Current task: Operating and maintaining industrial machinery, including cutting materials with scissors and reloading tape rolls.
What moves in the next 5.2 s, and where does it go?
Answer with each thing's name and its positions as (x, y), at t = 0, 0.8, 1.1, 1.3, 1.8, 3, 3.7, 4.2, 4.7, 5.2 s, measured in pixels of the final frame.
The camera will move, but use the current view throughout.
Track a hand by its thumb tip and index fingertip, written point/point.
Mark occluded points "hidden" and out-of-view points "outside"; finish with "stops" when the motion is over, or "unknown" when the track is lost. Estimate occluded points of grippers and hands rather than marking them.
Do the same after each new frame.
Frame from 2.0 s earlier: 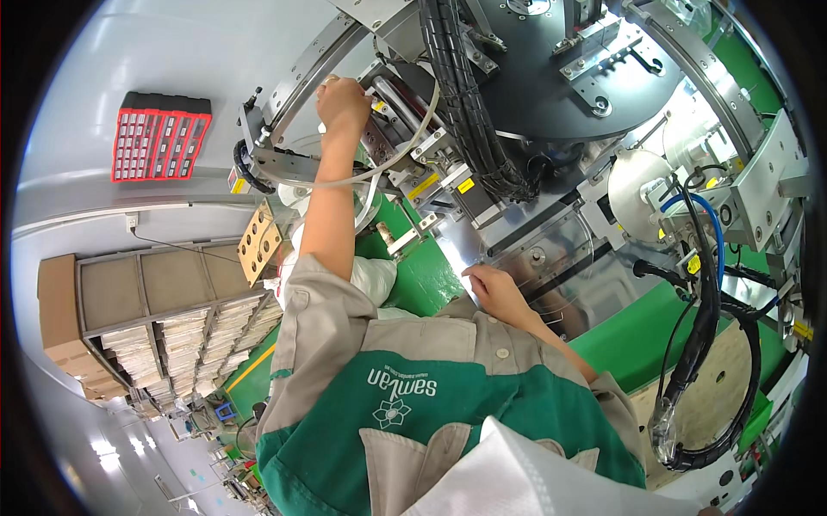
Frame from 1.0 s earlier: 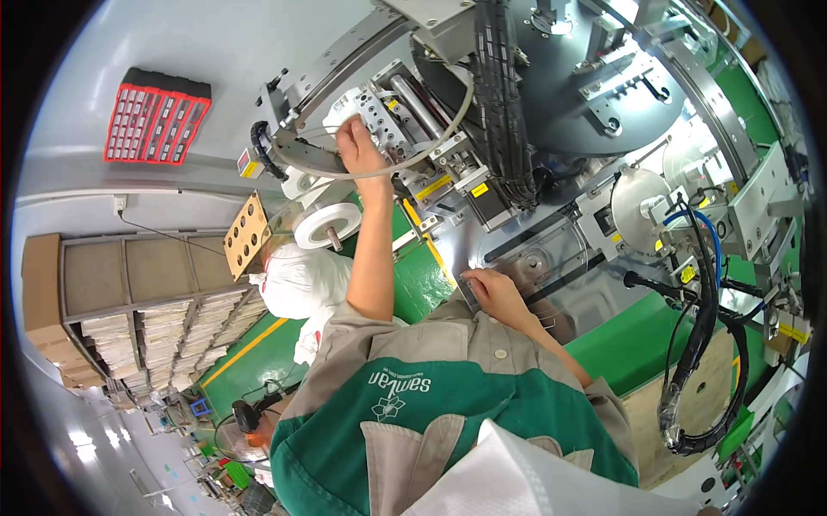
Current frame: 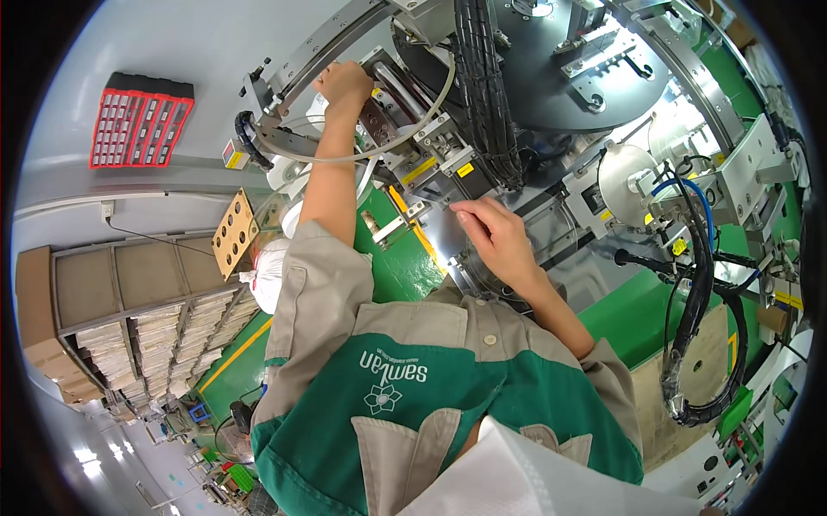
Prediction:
left hand: (367, 79)/(357, 75) (371, 77)/(356, 73) (367, 80)/(352, 76) (367, 78)/(354, 77) (365, 77)/(352, 78) (364, 73)/(356, 76) (323, 204)/(319, 194) (257, 167)/(234, 145) (253, 165)/(238, 140) (287, 181)/(289, 165)
right hand: (465, 220)/(460, 210) (470, 242)/(466, 235) (472, 247)/(468, 241) (472, 247)/(469, 241) (476, 247)/(474, 241) (477, 249)/(475, 244) (483, 247)/(479, 240) (468, 248)/(464, 242) (472, 250)/(468, 242) (464, 250)/(462, 245)

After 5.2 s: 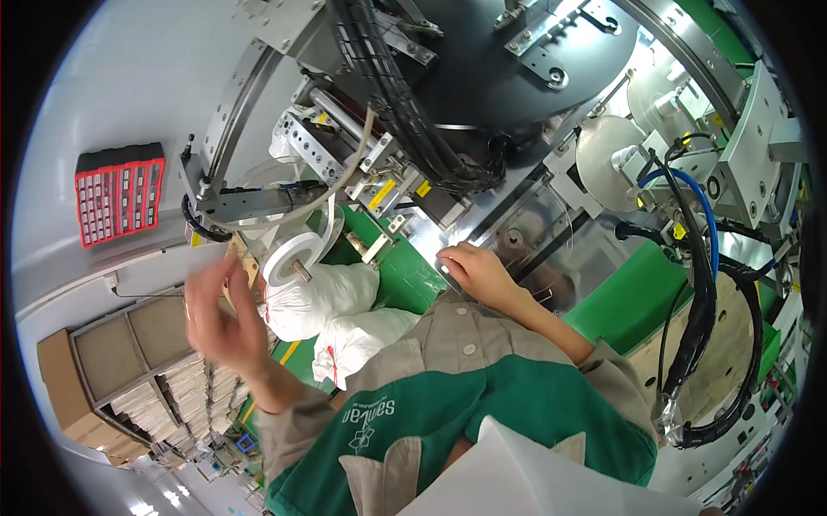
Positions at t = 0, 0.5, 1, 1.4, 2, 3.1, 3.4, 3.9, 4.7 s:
left hand: (232, 268)/(228, 254) (311, 133)/(312, 121) (322, 128)/(317, 121) (317, 129)/(318, 120) (312, 124)/(309, 120) (339, 257)/(364, 232) (308, 235)/(341, 202) (317, 258)/(342, 225) (269, 293)/(323, 252)
right hand: (447, 264)/(445, 259) (464, 265)/(459, 259) (477, 259)/(473, 254) (477, 259)/(474, 254) (480, 257)/(477, 253) (396, 243)/(388, 239) (399, 237)/(393, 232) (404, 242)/(397, 237) (393, 249)/(387, 245)

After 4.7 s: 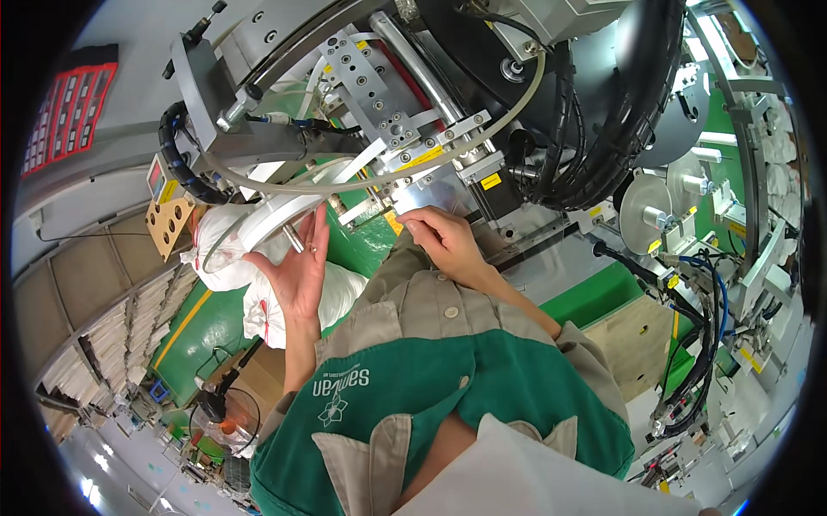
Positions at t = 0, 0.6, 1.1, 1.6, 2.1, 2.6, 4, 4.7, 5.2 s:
clear plastic reel disc with metal hub: (507, 233) (507, 233) (507, 233) (507, 233) (507, 233) (439, 282) (298, 229) (285, 224) (282, 235)
metal hex key: hidden hidden hidden (506, 289) (535, 306) (472, 355) (519, 266) (522, 277) (405, 302)
left hand: (241, 258)/(312, 210) (262, 268)/(318, 234) (259, 250)/(303, 226) (455, 206)/(447, 195) (455, 256)/(472, 253) (412, 347)/(396, 323) (308, 230)/(308, 238) (296, 210)/(298, 221) (348, 289)/(369, 277)
right hand: (414, 229)/(405, 221) (395, 192)/(391, 180) (431, 230)/(422, 225) (550, 251)/(537, 259) (547, 322)/(544, 337) (473, 359)/(470, 373) (526, 266)/(535, 264) (528, 274)/(531, 272) (437, 321)/(433, 318)

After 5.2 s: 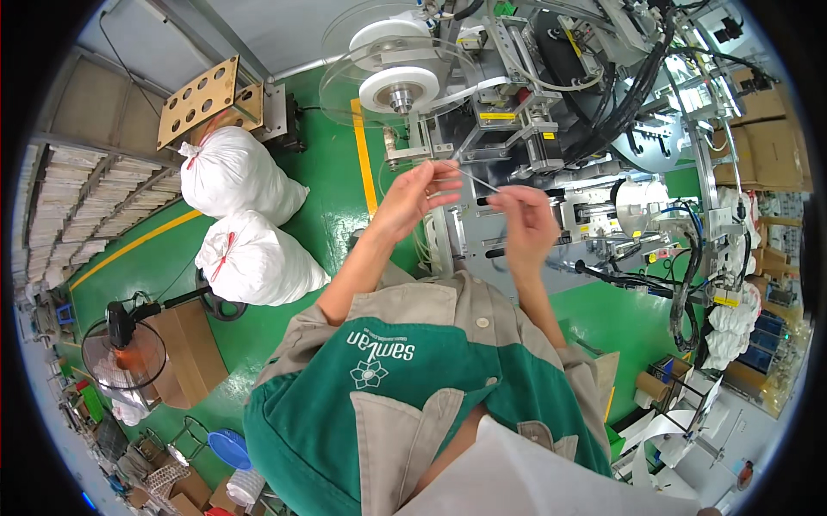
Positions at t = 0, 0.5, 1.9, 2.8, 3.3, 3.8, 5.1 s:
clear plastic reel disc with metal hub: (401, 94) (401, 94) (422, 111) (425, 112) (426, 115) (425, 112) (419, 105)
metal hex key: (479, 182) (383, 145) (360, 114) (356, 105) (354, 111) (364, 106) (374, 92)
left hand: (428, 160)/(445, 164) (389, 128)/(397, 139) (416, 120)/(440, 122) (416, 123)/(442, 125) (419, 125)/(443, 129) (418, 124)/(438, 129) (410, 123)/(434, 127)
right hand: (506, 200)/(507, 192) (371, 167)/(362, 155) (355, 142)/(346, 123) (349, 127)/(344, 108) (351, 135)/(347, 114) (358, 121)/(359, 109) (366, 104)/(371, 97)

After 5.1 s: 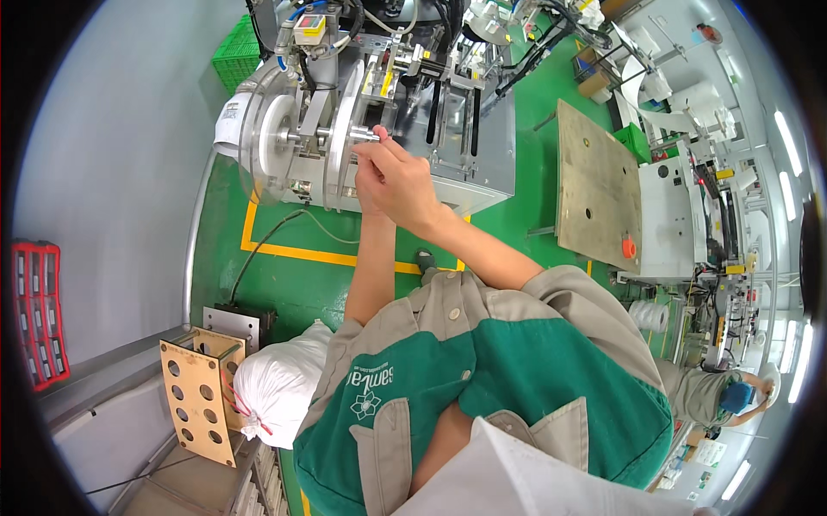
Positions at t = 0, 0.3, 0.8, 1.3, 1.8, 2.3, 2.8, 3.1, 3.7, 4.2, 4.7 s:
metal hex key: (358, 148) (355, 155) (362, 152) (351, 158) (441, 135) (480, 54) hidden hidden hidden hidden hidden
left hand: (364, 153)/(377, 135) (359, 152)/(374, 135) (373, 158)/(368, 136) (359, 160)/(359, 145) (357, 159)/(369, 140) (417, 89)/(394, 80) (410, 72)/(371, 82) (413, 66)/(402, 57) (418, 41)/(373, 65) (397, 49)/(369, 67) (415, 56)/(379, 68)
right hand: (364, 161)/(362, 152) (364, 171)/(360, 162) (374, 165)/(371, 153) (364, 165)/(361, 159) (456, 137)/(442, 130) (484, 49)/(479, 51) (434, 59)/(430, 61) (430, 63)/(429, 67) (437, 74)/(433, 78) (436, 78)/(431, 81) (442, 60)/(436, 60)

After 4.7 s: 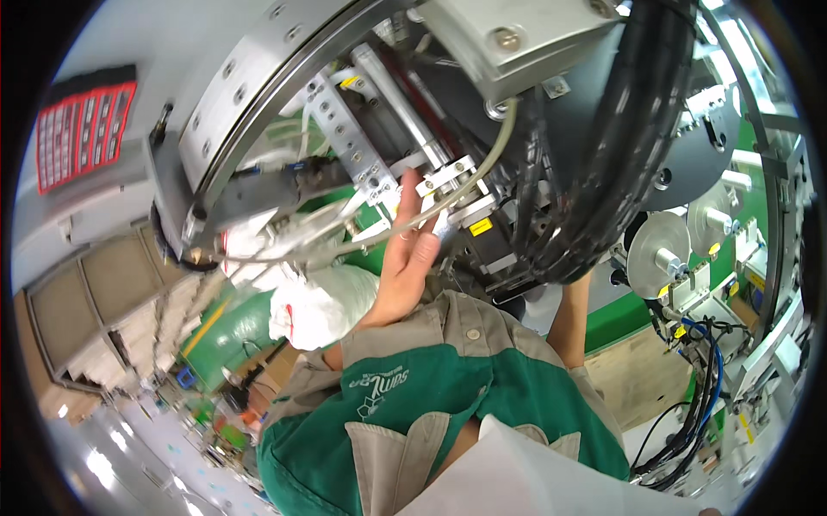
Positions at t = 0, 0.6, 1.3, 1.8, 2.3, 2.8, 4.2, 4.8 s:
left hand: (430, 235)/(414, 178) (266, 274)/(316, 246) (274, 273)/(319, 253) (254, 349)/(272, 311) (157, 207)/(164, 189) (295, 80)/(315, 74) (269, 139)/(299, 124) (274, 124)/(299, 114)
right hand: (566, 212)/(563, 201) (504, 273)/(499, 258) (454, 223)/(479, 172) (437, 231)/(458, 180) (450, 227)/(457, 186) (403, 171)/(405, 176) (313, 253)/(346, 239) (319, 256)/(349, 240)

